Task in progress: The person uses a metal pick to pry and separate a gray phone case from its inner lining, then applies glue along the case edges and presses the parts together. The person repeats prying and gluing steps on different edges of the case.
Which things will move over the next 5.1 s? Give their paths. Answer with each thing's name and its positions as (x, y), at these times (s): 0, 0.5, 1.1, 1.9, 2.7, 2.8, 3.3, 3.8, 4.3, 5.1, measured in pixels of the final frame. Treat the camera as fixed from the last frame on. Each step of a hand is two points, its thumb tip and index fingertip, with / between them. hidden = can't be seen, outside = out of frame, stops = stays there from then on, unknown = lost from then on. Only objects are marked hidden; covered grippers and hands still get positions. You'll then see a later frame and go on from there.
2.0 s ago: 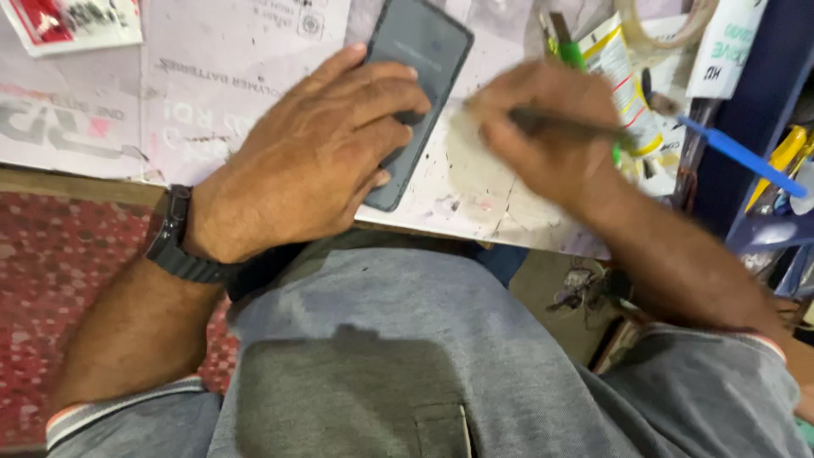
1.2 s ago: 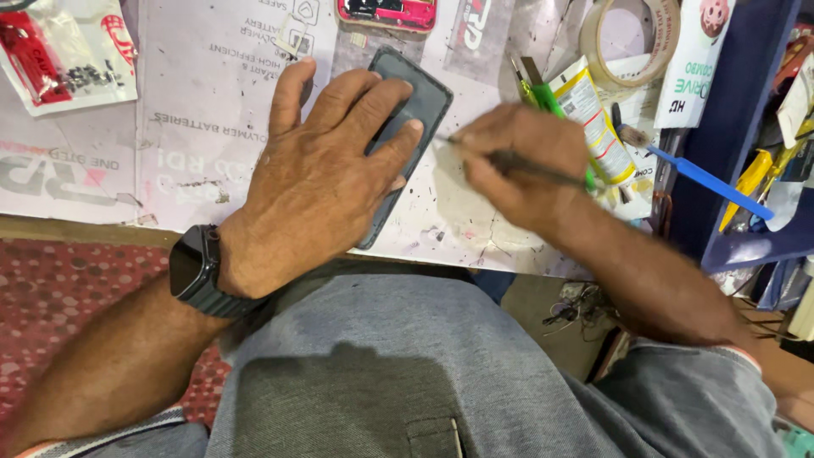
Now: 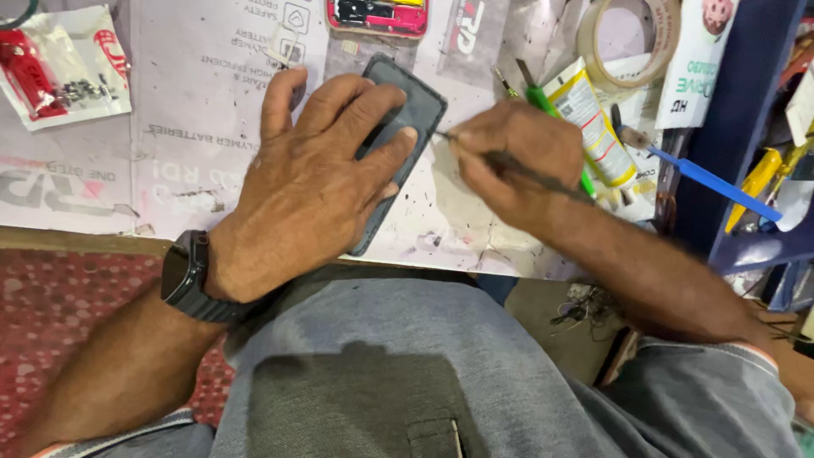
gray phone back cover: (379, 153) (376, 150) (346, 142) (338, 141) stops
metal tweezers: (519, 168) (532, 160) (533, 173) (515, 211) (518, 199) (524, 200) (518, 190) (512, 217) (521, 193) (511, 213)
left hand: (393, 190)/(409, 141) (371, 181)/(408, 161) (406, 186)/(416, 157) (384, 187)/(396, 175) (382, 189)/(397, 177) (383, 188)/(396, 181) (383, 192)/(401, 182) stops
right hand: (461, 132)/(462, 129) (475, 147)/(482, 140) (473, 157)/(487, 150) (457, 200)/(471, 194) (464, 199)/(474, 190) (467, 194)/(474, 184) (462, 178)/(473, 176) (456, 218)/(470, 207) (461, 178)/(472, 175) (449, 208)/(465, 195)

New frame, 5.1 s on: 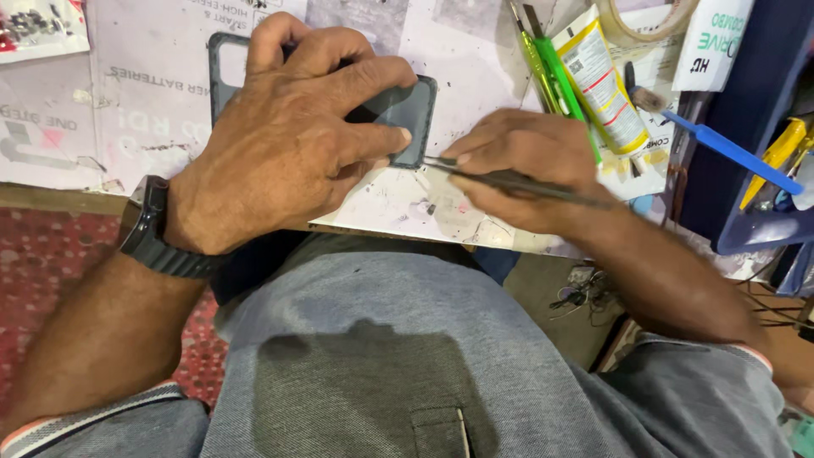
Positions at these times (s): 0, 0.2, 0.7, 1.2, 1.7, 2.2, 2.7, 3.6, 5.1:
gray phone back cover: (328, 102) (321, 105) (316, 106) (324, 99) (336, 77) (343, 75) (357, 91) (358, 89) (352, 71)
metal tweezers: (521, 184) (505, 184) (503, 161) (539, 201) (598, 94) stops
blue toothbrush: (728, 149) (728, 149) (728, 149) (728, 149) (706, 101) (464, 181) (478, 145) (503, 132) (562, 96)
left hand: (385, 161)/(397, 147) (372, 163)/(395, 151) (366, 169)/(392, 159) (368, 153)/(395, 109) (344, 110)/(333, 32) (360, 108)/(345, 35) (343, 100)/(363, 67) (346, 98)/(372, 64) (364, 131)/(328, 17)
right hand: (453, 177)/(470, 162) (454, 171)/(471, 166) (464, 154)/(474, 151) (470, 163)/(485, 162) (677, 131)/(695, 105) (491, 202)/(479, 159) (486, 153)/(468, 111) (494, 133)/(483, 83) (550, 97)/(564, 86)

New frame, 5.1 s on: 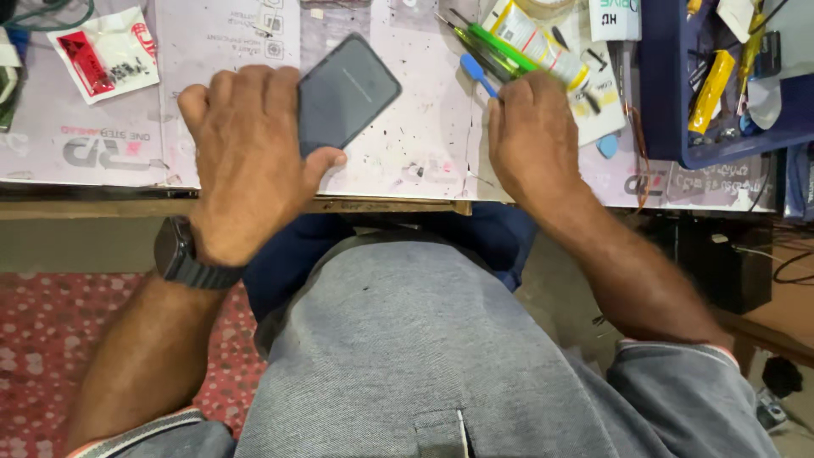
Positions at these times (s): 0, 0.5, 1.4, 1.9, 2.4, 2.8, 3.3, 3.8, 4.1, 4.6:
gray phone back cover: (324, 112) (314, 73) (247, 87) (192, 113) (230, 113) (359, 117) (368, 97) (382, 126) (312, 231) (319, 200)
blue toothbrush: (502, 102) (538, 93) (538, 93) (538, 93) (538, 93) (520, 95) (416, 174) (386, 227) (483, 136) (529, 77)
left hand: (343, 159)/(298, 75) (278, 77)/(258, 73) (196, 50)/(199, 101) (121, 76)/(144, 121) (170, 86)/(168, 128) (319, 107)/(312, 83) (326, 137)/(338, 134) (323, 138)/(332, 129) (348, 153)/(331, 110) (335, 107)/(316, 88)
right hand: (499, 106)/(508, 95) (387, 100)/(415, 6) (394, 132)/(380, 59) (433, 171)/(425, 75) (337, 184)/(361, 94) (528, 130)/(542, 112) (457, 195)/(437, 160) (437, 246)/(416, 224) (501, 158)/(490, 127) (398, 204)/(416, 154)

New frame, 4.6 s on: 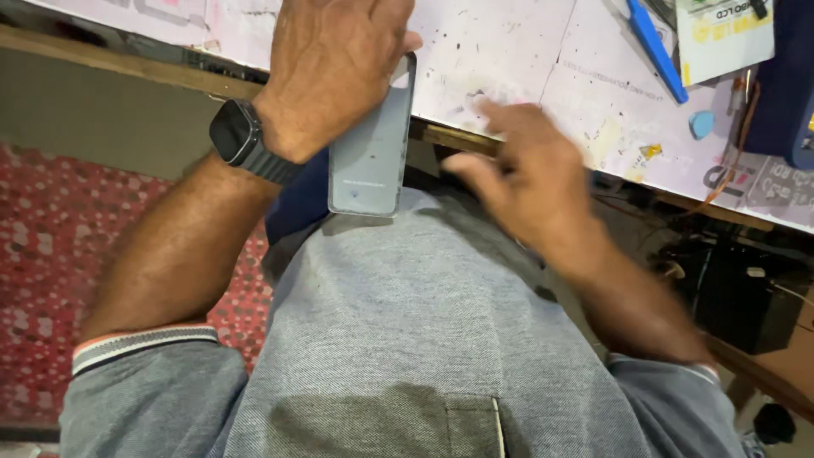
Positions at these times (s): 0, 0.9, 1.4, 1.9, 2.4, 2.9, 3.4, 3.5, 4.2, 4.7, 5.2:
gray phone back cover: (371, 140) (399, 121) (418, 135) (423, 165) (434, 174) (421, 150) (410, 104) (426, 105) (385, 100) (390, 83) (407, 97)
metal tweezers: outside outside outside outside outside outside outside outside outside (615, 13) (586, 39)
blue toothbrush: (651, 41) (651, 41) (651, 41) (651, 41) (651, 41) (651, 41) (607, 29) (610, 37) (600, 90) (593, 87) (593, 87)
left hand: (411, 37)/(396, 9) (314, 38)/outside (321, 57)/(352, 70) (354, 69)/(362, 84) (363, 123)/(368, 109) (395, 97)/(402, 78) (437, 51)/(446, 26) (444, 80)/(444, 27) (443, 141)/(467, 58) (437, 144)/(469, 76) (439, 138)/(465, 84)
right hand: (454, 161)/(486, 109) (465, 140)/(442, 153) (451, 114)/(440, 132) (456, 149)/(448, 165) (455, 162)/(449, 171) (446, 161)/(440, 155) (586, 63)/(591, 51) (599, 70)/(608, 57) (593, 102)/(608, 94) (628, 68)/(639, 59) (607, 134)/(594, 123)

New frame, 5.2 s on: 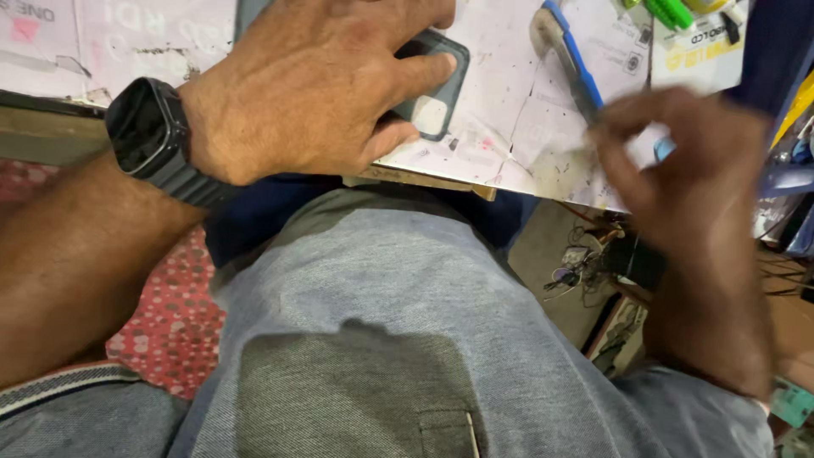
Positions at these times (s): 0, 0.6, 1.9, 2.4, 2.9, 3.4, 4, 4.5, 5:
gray phone back cover: (369, 70) (372, 66) (364, 67) (369, 69) (363, 61) (361, 59) (442, 25) (514, 48) outside
metal tweezers: (631, 59) (627, 154) (545, 120) (579, 104) (591, 73) (716, 102) outside stops
left hand: (407, 124)/(443, 61) (422, 121)/(442, 73) (426, 126)/(429, 80) (424, 135)/(433, 85) (425, 144)/(440, 88) (422, 131)/outside outside (505, 30)/outside outside
right hand: (592, 132)/(582, 120) (618, 170)/(610, 147) (489, 126)/(515, 128) (495, 108)/(525, 104) (506, 88)/(531, 85) (616, 58)/(662, 49) outside outside unknown

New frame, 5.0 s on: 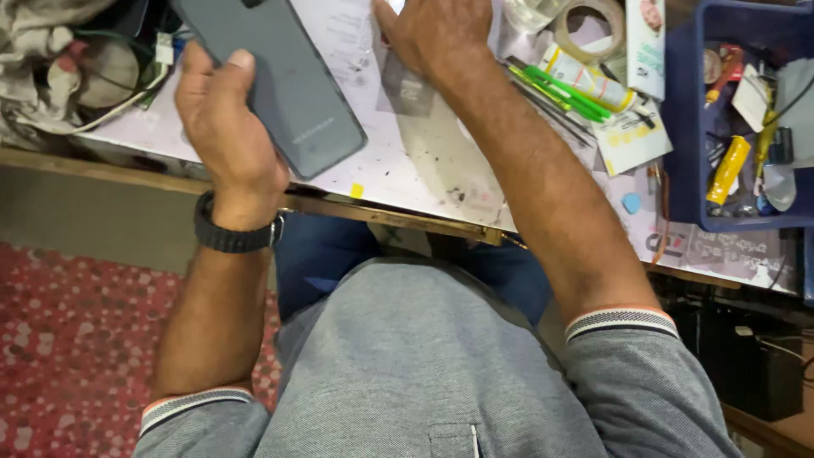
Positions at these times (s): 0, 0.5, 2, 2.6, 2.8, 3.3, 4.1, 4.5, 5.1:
gray phone back cover: (273, 70) (275, 87) (398, 117) (377, 96) (386, 93) (376, 118) (420, 156) (432, 132) (426, 142)
opened red phone with exposed battery: hidden hidden (451, 163) (461, 157) (456, 150) (481, 143) stops
yellow glue tube: (588, 79) (588, 79) (588, 79) (588, 79) (588, 79) (588, 79) (496, 144) (547, 114) (580, 146)
left hand: (242, 61)/(244, 20) (225, 59)/(235, 31) (383, 96)/(385, 77) (363, 65)/(359, 79) (368, 69)/(368, 75) (358, 102)/(362, 91) (414, 131)/(408, 121) (423, 105)/(411, 107) (439, 146)/(428, 111)

